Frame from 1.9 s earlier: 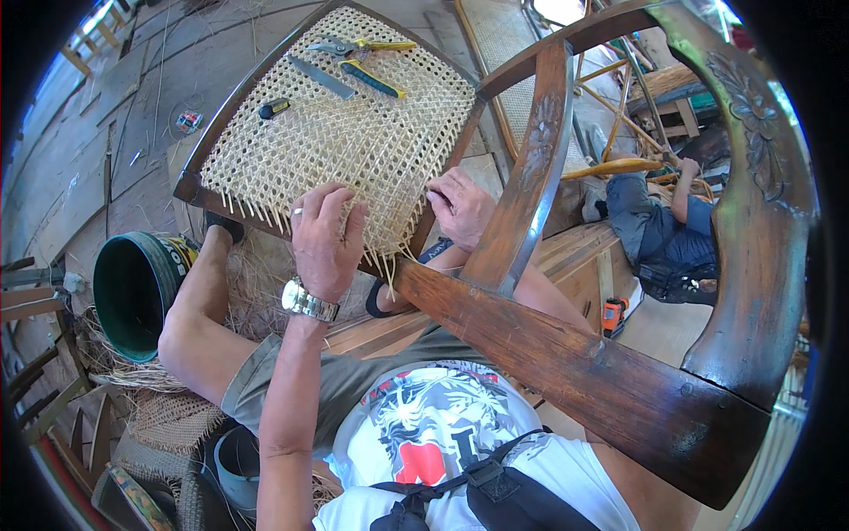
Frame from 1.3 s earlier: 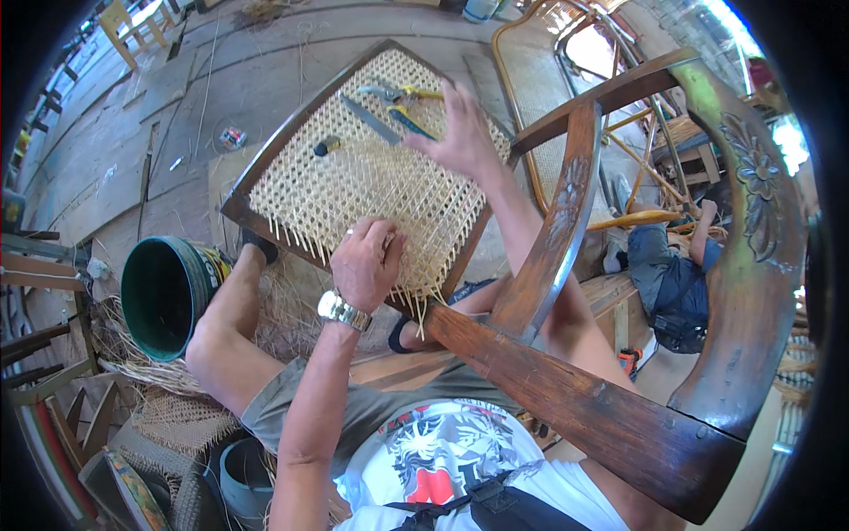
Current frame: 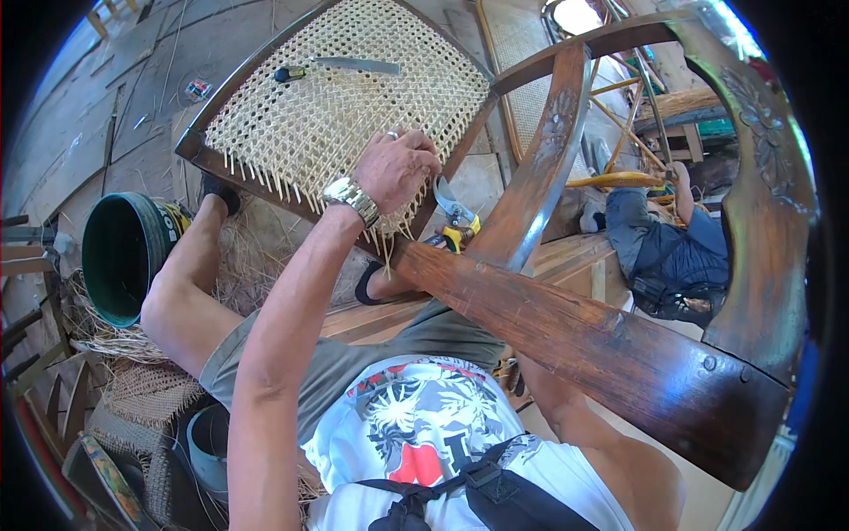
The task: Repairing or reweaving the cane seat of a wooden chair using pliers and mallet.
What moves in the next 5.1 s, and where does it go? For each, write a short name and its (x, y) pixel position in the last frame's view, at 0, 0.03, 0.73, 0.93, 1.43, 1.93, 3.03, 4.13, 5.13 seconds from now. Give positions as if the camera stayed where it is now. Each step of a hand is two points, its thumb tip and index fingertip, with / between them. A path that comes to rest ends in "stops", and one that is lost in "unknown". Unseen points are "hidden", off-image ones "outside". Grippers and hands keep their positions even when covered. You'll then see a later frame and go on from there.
yellow and green handled cutting pliers: (459, 223) (459, 223) (455, 221) (456, 220) (437, 162) (413, 100) (372, 41) stops
wooden chair with woven cane seat: (387, 127) (387, 127) (387, 127) (387, 127) (387, 127) (387, 127) (353, 115) (368, 102) (368, 102)
tied bundle of cane strips: (119, 340) (119, 340) (119, 340) (119, 340) (119, 340) (119, 340) (119, 340) (195, 342) (182, 369)
left hand: (422, 171)/(431, 177) (422, 171)/(431, 177) (420, 170)/(430, 175) (418, 161)/(438, 150) (425, 163)/(431, 159) (394, 213)/(393, 192) (335, 142)/(317, 136) (175, 346)/(179, 325) (161, 370)/(170, 351)
right hand: (499, 260)/(487, 239) (499, 260)/(487, 238) (498, 247)/(478, 231) (502, 245)/(480, 230) (519, 249)/(502, 235) (410, 133)/(429, 88) (468, 140)/(411, 151) (266, 373)/(250, 353) (242, 405)/(242, 400)

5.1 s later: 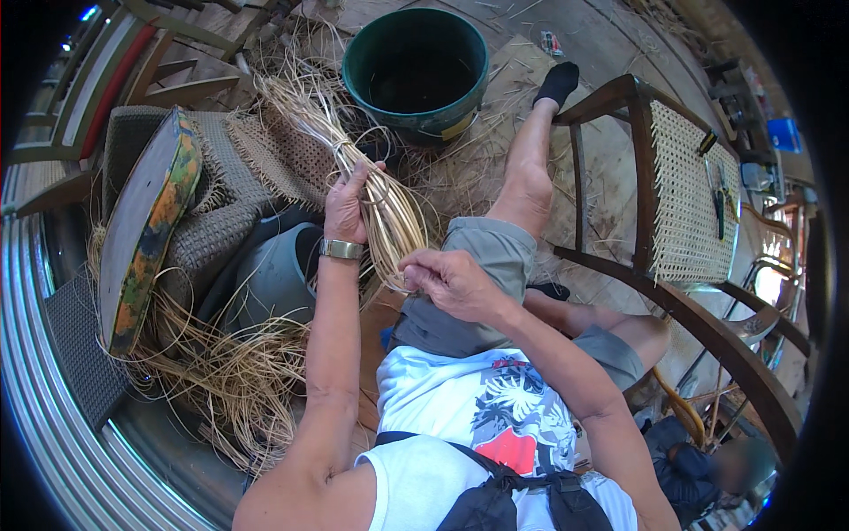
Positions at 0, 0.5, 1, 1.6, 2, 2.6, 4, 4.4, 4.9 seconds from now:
tied bundle of cane strips: (367, 186) (360, 196) (357, 197) (360, 194) (368, 202) (421, 181) (401, 191) stops
single cane strip: hidden hidden hidden hidden hidden hidden (451, 244) (455, 252) (456, 266)
left hand: (349, 162)/(373, 162) (340, 171)/(366, 177) (337, 176)/(359, 176) (345, 179)/(370, 180) (364, 208)/(376, 203) (426, 188)/(433, 189) (385, 197)/(403, 196) (383, 199)/(401, 198) (395, 177)/(409, 188)
right hand: (407, 278)/(410, 274) (408, 276)/(415, 259) (415, 268)/(407, 256) (406, 264)/(418, 267) (437, 239)/(433, 240) (497, 229)/(489, 222) (468, 258)/(464, 251) (472, 259)/(468, 255) (479, 283)/(480, 279)

